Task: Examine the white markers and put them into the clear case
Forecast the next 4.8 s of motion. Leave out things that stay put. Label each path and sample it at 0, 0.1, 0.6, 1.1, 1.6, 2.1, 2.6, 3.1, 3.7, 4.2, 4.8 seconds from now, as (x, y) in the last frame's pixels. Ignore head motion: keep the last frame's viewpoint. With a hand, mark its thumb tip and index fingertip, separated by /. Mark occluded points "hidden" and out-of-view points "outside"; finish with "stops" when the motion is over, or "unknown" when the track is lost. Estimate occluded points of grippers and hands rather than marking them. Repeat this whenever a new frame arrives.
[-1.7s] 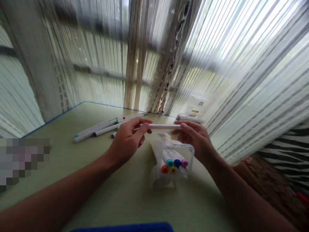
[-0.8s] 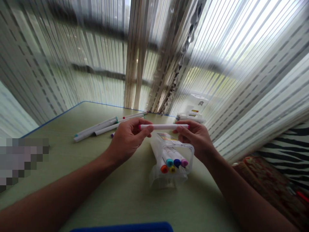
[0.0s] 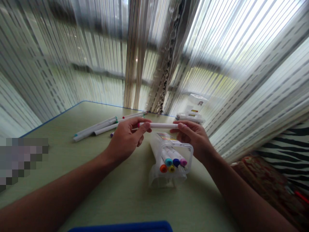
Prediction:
left hand: (153, 124)/(152, 123) (150, 122)/(152, 122) (146, 120)/(150, 121) (157, 128)/(151, 126) (154, 125)/(152, 127) (146, 121)/(151, 121) (151, 124)/(151, 125) (157, 132)/(152, 129) (148, 119)/(152, 122) (149, 120)/(152, 122) (157, 132)/(152, 129)
right hand: (177, 124)/(173, 124) (179, 123)/(174, 124) (180, 122)/(174, 123) (174, 129)/(174, 126) (176, 126)/(174, 127) (183, 121)/(174, 121) (179, 123)/(176, 123) (174, 129)/(175, 127) (182, 121)/(177, 122) (184, 121)/(177, 120) (176, 127)/(177, 126)

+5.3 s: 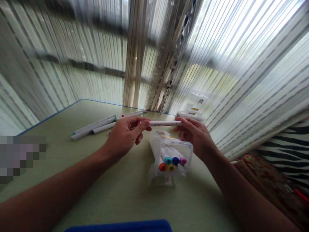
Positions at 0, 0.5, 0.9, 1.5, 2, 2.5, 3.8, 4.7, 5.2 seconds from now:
left hand: (153, 122)/(152, 123) (144, 118)/(150, 120) (147, 122)/(151, 123) (157, 129)/(151, 129) (157, 127)/(152, 128) (153, 125)/(155, 126) (146, 120)/(153, 120) (143, 119)/(152, 119) (146, 121)/(150, 122)
right hand: (181, 119)/(176, 121) (183, 118)/(177, 119) (176, 123)/(176, 122) (174, 127)/(176, 126) (174, 126)/(176, 126) (175, 125)/(176, 125) (184, 118)/(178, 120) stops

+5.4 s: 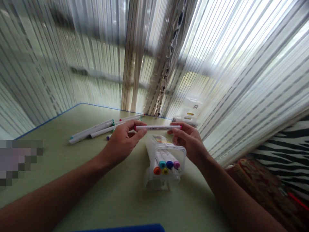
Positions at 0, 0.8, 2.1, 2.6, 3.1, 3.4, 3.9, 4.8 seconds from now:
white marker with magenta ends: (158, 128) (158, 127) (157, 128) (156, 130) (157, 134) (157, 134) (157, 132) (165, 130)
left hand: (149, 130)/(147, 127) (149, 130)/(146, 127) (149, 129)/(146, 127) (153, 132)/(149, 129) (158, 139)/(154, 134) (158, 139)/(155, 135) (154, 137)/(152, 133) (155, 137)/(146, 133)
right hand: (173, 129)/(172, 126) (171, 130)/(170, 127) (170, 131)/(169, 129) (167, 135)/(167, 130) (166, 137)/(165, 130) (166, 137)/(165, 130) (168, 135)/(167, 128) (177, 138)/(175, 128)

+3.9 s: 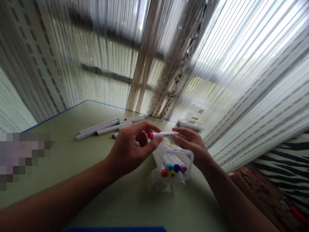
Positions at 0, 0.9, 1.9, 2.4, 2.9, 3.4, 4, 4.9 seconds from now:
white marker with magenta ends: (164, 134) (171, 132) (167, 134) (165, 135) (164, 135) (169, 134) (171, 135) (169, 132)
left hand: (162, 139)/(159, 134) (160, 138)/(151, 134) (161, 138)/(156, 134) (163, 140)/(160, 135) (162, 140)/(159, 136) (157, 138)/(152, 136) (158, 138)/(151, 136) (157, 134)/(151, 133)
right hand: (173, 138)/(172, 131) (184, 141)/(182, 131) (178, 137)/(178, 133) (175, 139)/(175, 135) (176, 139)/(174, 135) (180, 137)/(181, 134) (183, 144)/(182, 134) (182, 136)/(180, 133)

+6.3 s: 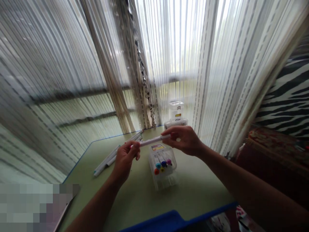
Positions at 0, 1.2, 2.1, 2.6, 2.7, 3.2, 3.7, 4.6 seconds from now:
white marker with magenta ends: (154, 140) (188, 163) (158, 164) (157, 161) (157, 161) (156, 160) (158, 157) (160, 154)
left hand: (140, 143)/(140, 149) (144, 145)/(147, 147) (146, 147)/(150, 149) stops
right hand: (162, 143)/(161, 137) (203, 169)/(207, 160) (162, 173)/(162, 165) (160, 169)/(158, 161) (160, 168)/(157, 159) (160, 166)/(158, 159) (160, 164)/(160, 159) (187, 165)/(182, 159)

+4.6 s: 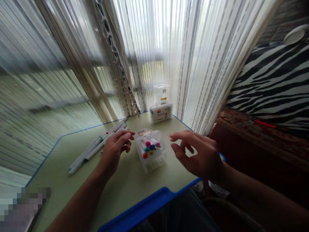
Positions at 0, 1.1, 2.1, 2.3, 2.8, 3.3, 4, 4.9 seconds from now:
clear plastic marker case: (150, 148) (151, 145) (155, 147) (157, 147) (159, 142) (152, 143) (139, 141) (144, 142)
left hand: (132, 135)/(135, 136) (145, 148)/(141, 133) (144, 150)/(144, 135) (146, 151)/(146, 136) (155, 155)/(147, 139) (153, 164)/(149, 146) (150, 145)/(139, 135) (153, 145)/(138, 129)
right hand: (175, 145)/(170, 140) (168, 157)/(173, 164) (173, 142)/(167, 144) (166, 138)/(161, 141) (162, 126)/(158, 133) (152, 123)/(152, 130) (135, 137)/(132, 113) (140, 138)/(137, 119)

